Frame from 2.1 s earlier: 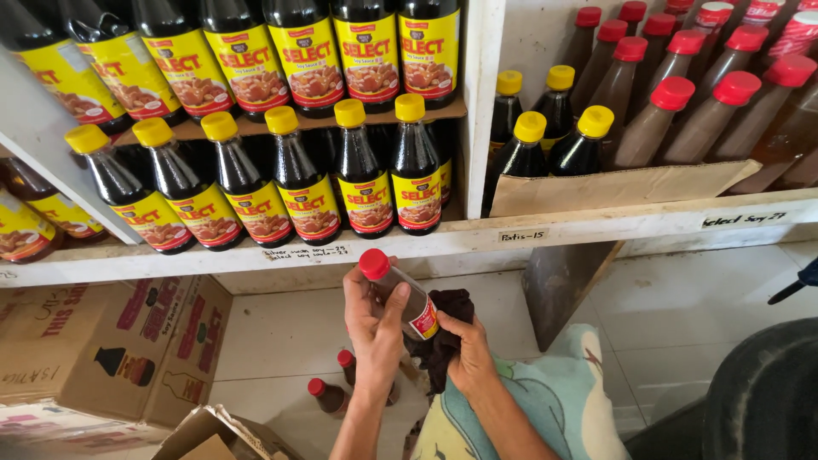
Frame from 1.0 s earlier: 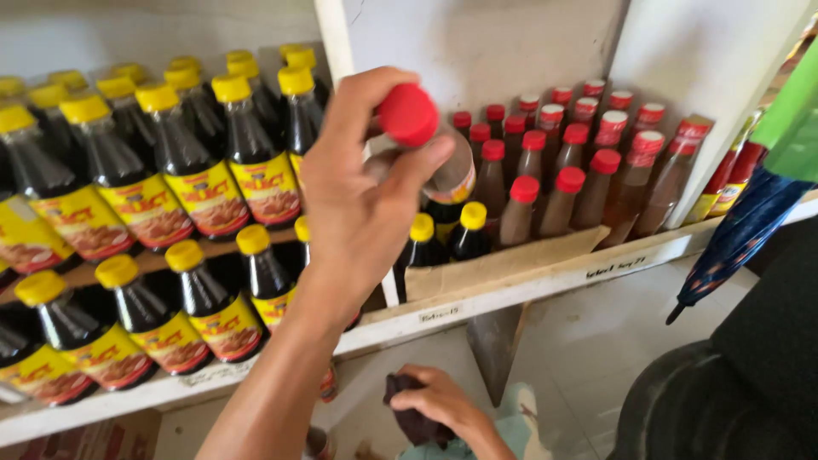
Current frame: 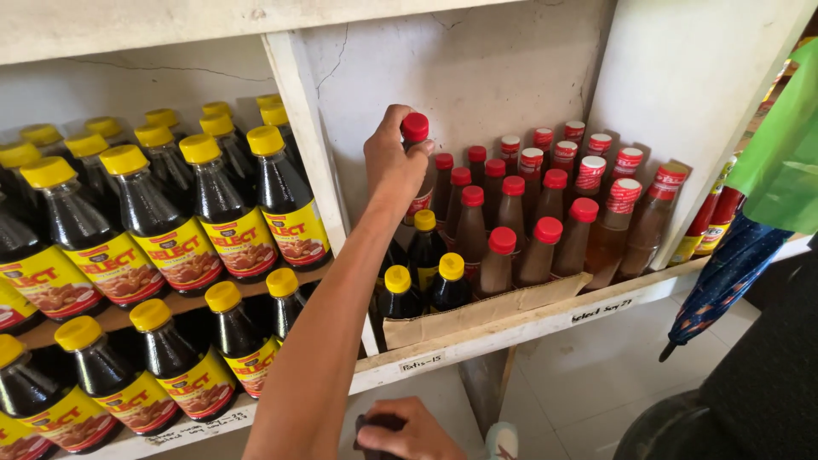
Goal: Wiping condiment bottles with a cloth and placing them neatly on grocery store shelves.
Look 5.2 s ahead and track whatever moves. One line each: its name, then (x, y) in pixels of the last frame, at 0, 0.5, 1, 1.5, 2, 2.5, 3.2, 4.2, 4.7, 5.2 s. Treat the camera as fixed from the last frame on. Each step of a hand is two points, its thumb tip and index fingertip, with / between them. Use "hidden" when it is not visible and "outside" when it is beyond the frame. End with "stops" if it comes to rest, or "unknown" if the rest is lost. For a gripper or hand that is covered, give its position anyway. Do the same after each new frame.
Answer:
dark brown cloth: (378, 434) (386, 415) (387, 410) (395, 423) (398, 425) (396, 430) (410, 431) (403, 417) (400, 428) (398, 430)
red-capped brown sauce bottle: (417, 172) (408, 189) (404, 200) (403, 205) hidden hidden hidden hidden (397, 194) hidden
left hand: (429, 142)/(414, 119) (412, 158)/(404, 147) (407, 185)/(402, 177) (408, 190)/(403, 174) (425, 184)/(419, 154) (440, 186)/(434, 161) (405, 191)/(406, 184) (408, 185)/(399, 165) unknown
right hand: (367, 437)/(369, 432) (370, 420)/(356, 413) (373, 420)/(361, 403) (374, 421)/(366, 402) (372, 422)/(378, 411) (372, 428)/(380, 419) (376, 420)/(385, 410) (378, 414)/(386, 410) (371, 427)/(384, 416) (376, 422)/(388, 415)

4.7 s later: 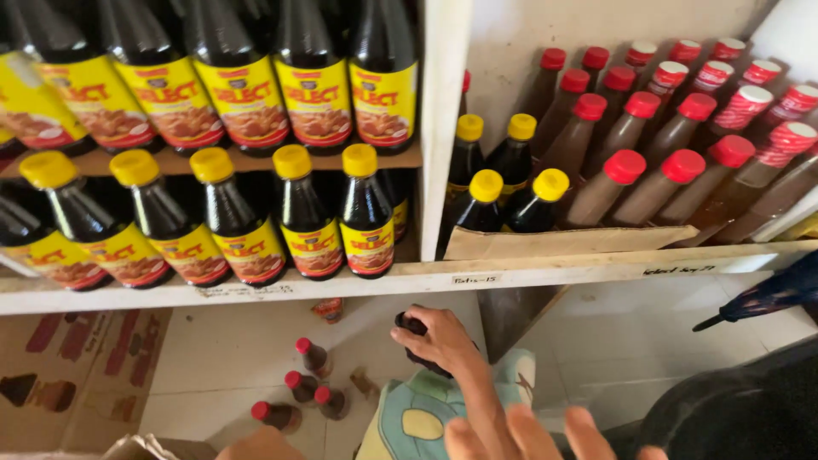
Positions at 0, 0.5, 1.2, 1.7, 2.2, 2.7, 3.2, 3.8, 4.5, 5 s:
dark brown cloth: (417, 341) (413, 342) (413, 338) (370, 348) (349, 355) (368, 349) (365, 358) (370, 379) (376, 380) (369, 367)
red-capped brown sauce bottle: (331, 402) (331, 402) (331, 402) (323, 402) (317, 385) (321, 372) (317, 358) (331, 347) (322, 355) (304, 358)
right hand: (389, 334)/(402, 327) (393, 331)/(404, 326) (407, 314)/(420, 301) (369, 324)/(367, 328) (351, 340)/(349, 331) (372, 333)/(367, 327) (367, 330)/(357, 326) (393, 320)/(375, 323) (386, 325)/(366, 331) (389, 326)/(365, 330)

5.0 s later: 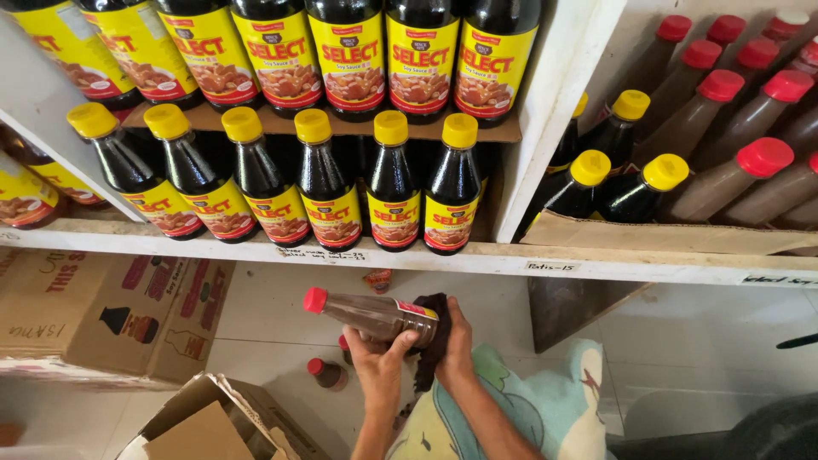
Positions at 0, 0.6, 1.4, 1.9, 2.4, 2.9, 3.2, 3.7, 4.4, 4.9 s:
dark brown cloth: (432, 335) (425, 340) (424, 320) (432, 319) (456, 328) (451, 325) (438, 335) (438, 328) (458, 319) (461, 317)
red-capped brown sauce bottle: (377, 317) (389, 318) (396, 324) (412, 341) (430, 345) (410, 336) (368, 332) (372, 314) (369, 326) (382, 322)
left hand: (411, 332)/(370, 309) (427, 333)/(369, 304) (418, 372)/(379, 314) (416, 383)/(393, 331) (437, 401)/(416, 328) (423, 384)/(401, 317) (384, 358)/(364, 312) (363, 321)/(339, 290) (319, 347)/(315, 317) (332, 332)/(333, 303)
right hand: (456, 299)/(430, 299) (432, 307)/(422, 313) (436, 315)/(437, 291) (421, 344)/(431, 290) (451, 330)/(455, 288) (435, 310)/(445, 294) (450, 301)/(436, 299) (430, 315)/(428, 296) (466, 292)/(462, 283) (459, 301)/(456, 282)

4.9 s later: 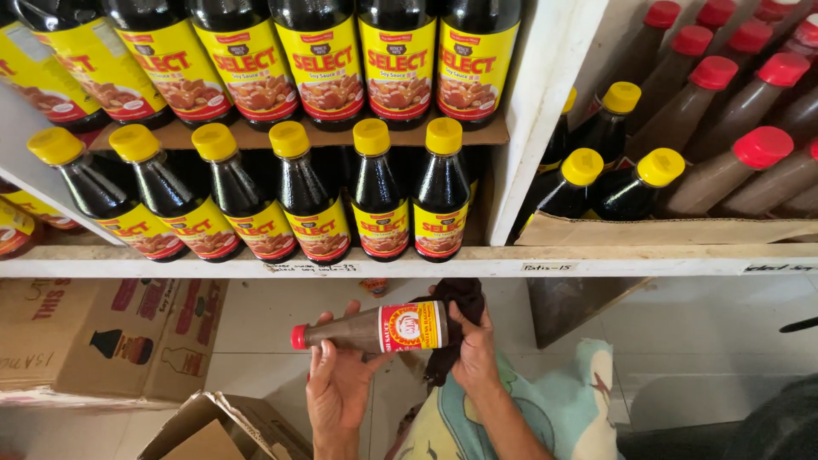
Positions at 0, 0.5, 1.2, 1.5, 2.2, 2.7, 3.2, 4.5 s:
dark brown cloth: (458, 319) (448, 321) (449, 318) (434, 337) (465, 315) (484, 356) (469, 314) hidden
red-capped brown sauce bottle: (377, 330) (372, 341) (373, 341) (396, 357) (401, 350) (630, 193) outside (557, 73)
left hand: (325, 344)/(325, 313) (330, 356)/(325, 324) (389, 348)/(375, 321) (409, 357)/(399, 326) (414, 372)/(397, 334) (711, 251)/(721, 131) outside (603, 73)/(580, 23)
right hand: (455, 303)/(451, 284) (449, 308)/(442, 286) (457, 302)/(455, 286) (425, 344)/(423, 302) (452, 300)/(459, 288) (478, 306)/(474, 302) (456, 302)/(468, 288) (459, 303)/(464, 300)

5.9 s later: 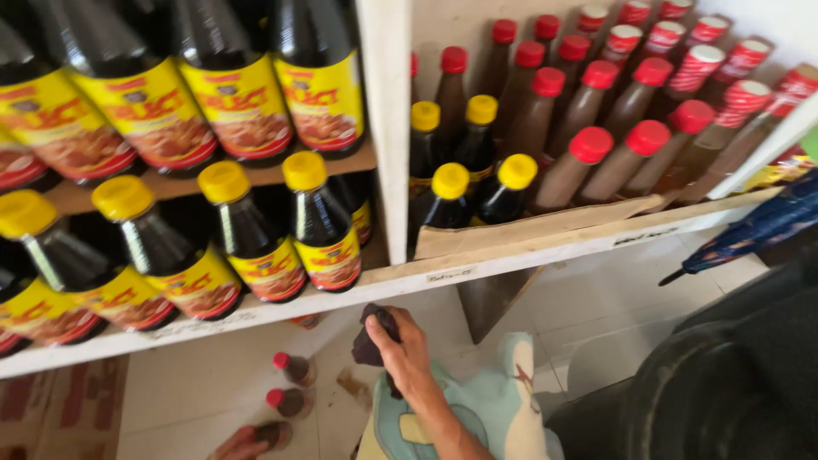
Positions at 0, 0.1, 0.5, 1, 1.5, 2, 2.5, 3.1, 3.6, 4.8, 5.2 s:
dark brown cloth: (376, 340) (375, 339) (355, 346) (333, 362) (325, 367) (323, 368) (333, 358) (338, 361) (340, 371) (355, 380) (343, 393)
red-capped brown sauce bottle: (270, 436) (270, 436) (270, 436) (258, 437) (255, 440) (255, 444) (281, 429) (291, 403) (293, 379) (333, 364) (309, 399)
right hand: (372, 318)/(378, 311) (370, 318)/(376, 313) (357, 326)/(361, 319) (339, 348)/(339, 327) (324, 361)/(323, 341) (323, 363)/(323, 340) (335, 348)/(335, 336) (318, 368)/(326, 332) (314, 392)/(324, 336) (335, 359)/(343, 340) (323, 394)/(317, 354)

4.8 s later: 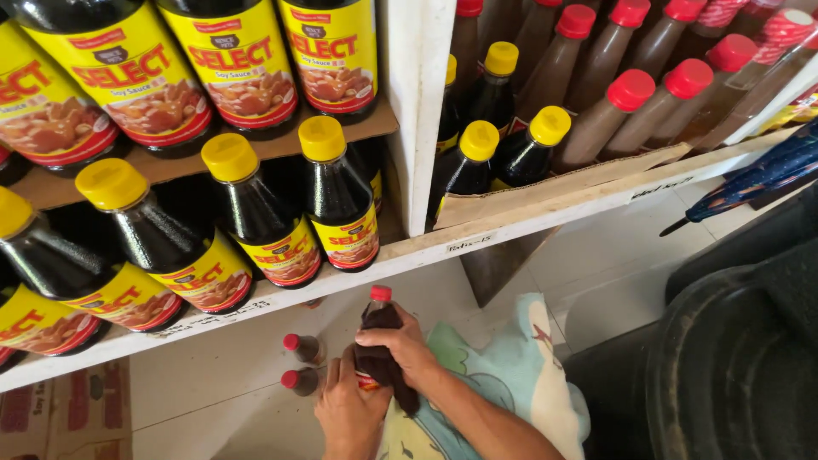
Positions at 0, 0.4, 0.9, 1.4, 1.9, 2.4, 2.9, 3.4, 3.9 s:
dark brown cloth: (385, 358) (377, 372) (376, 376) (370, 346) (402, 334) (406, 341) stops
red-capped brown sauce bottle: (374, 345) (365, 384) (354, 371) (305, 368) (323, 345) (339, 344) (347, 344) (336, 343) (339, 352)
left hand: (380, 382)/(347, 345) (350, 340)/(341, 316) (369, 347)/(353, 318) (285, 390)/(247, 373) (256, 388)/(245, 367) (279, 390)/(268, 371) (294, 391)/(277, 361) (279, 392)/(264, 361) (275, 398)/(265, 368)
right hand: (362, 337)/(367, 318) (357, 374)/(344, 334) (364, 389)/(338, 333) (370, 329)/(338, 314) (401, 309)/(380, 306) (412, 296)/(388, 300) (416, 286)/(392, 293) (415, 307)/(396, 306) (418, 311)/(400, 302)

